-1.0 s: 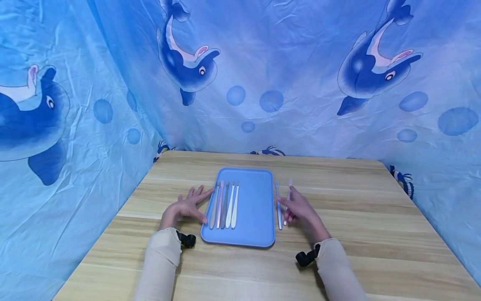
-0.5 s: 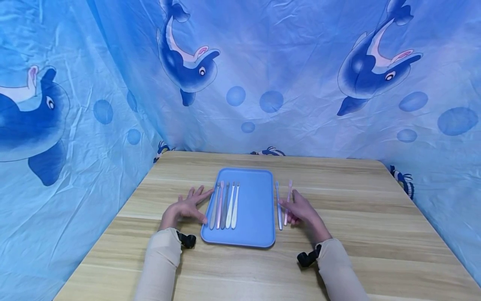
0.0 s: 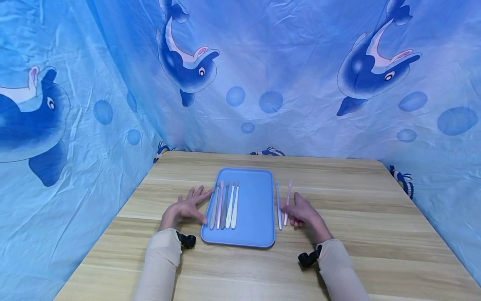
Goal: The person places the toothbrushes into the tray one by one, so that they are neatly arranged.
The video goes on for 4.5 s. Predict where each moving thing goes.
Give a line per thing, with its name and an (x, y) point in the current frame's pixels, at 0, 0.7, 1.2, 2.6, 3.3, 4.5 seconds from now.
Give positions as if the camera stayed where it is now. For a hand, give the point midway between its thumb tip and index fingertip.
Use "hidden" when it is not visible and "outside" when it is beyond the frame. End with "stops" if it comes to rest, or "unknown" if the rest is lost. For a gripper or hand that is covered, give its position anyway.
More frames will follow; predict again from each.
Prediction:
pink toothbrush: (288, 202) (290, 202) (295, 203) (293, 196) (290, 192) (277, 191)
right hand: (283, 202) (288, 202) (287, 208) (286, 199) (282, 193) (269, 190)

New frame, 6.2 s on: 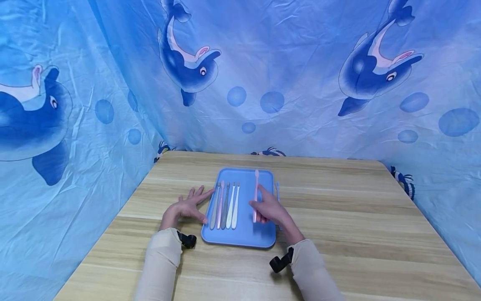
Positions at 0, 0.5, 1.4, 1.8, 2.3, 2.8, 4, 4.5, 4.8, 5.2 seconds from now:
pink toothbrush: (256, 196) (249, 198) (244, 201) (242, 202) stops
right hand: (249, 193) (243, 195) (236, 199) (234, 201) (231, 204) (234, 203) (240, 198) (247, 194) (256, 192) (267, 191)

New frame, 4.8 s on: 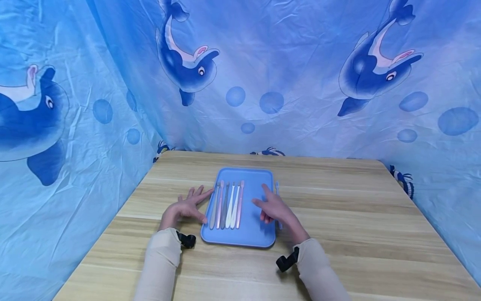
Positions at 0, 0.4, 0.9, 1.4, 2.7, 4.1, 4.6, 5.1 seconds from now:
light blue toothbrush: (279, 206) (279, 206) (279, 206) (279, 206) (280, 207) (291, 204) (291, 201) (289, 196)
right hand: (254, 193) (266, 191) (278, 195) (282, 199) (282, 205) (285, 211) (284, 204) (284, 195)

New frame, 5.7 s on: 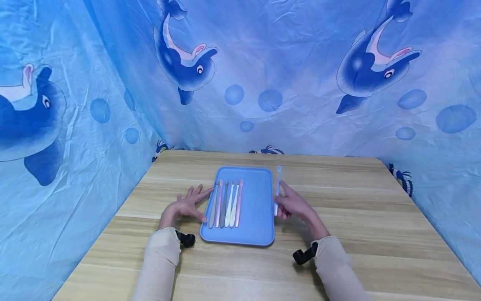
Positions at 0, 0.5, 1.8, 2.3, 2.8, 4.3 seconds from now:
light blue toothbrush: (277, 191) (269, 190) (251, 198) (247, 200) (245, 202) (245, 203)
right hand: (273, 189) (264, 188) (247, 196) (243, 199) (241, 201) unknown

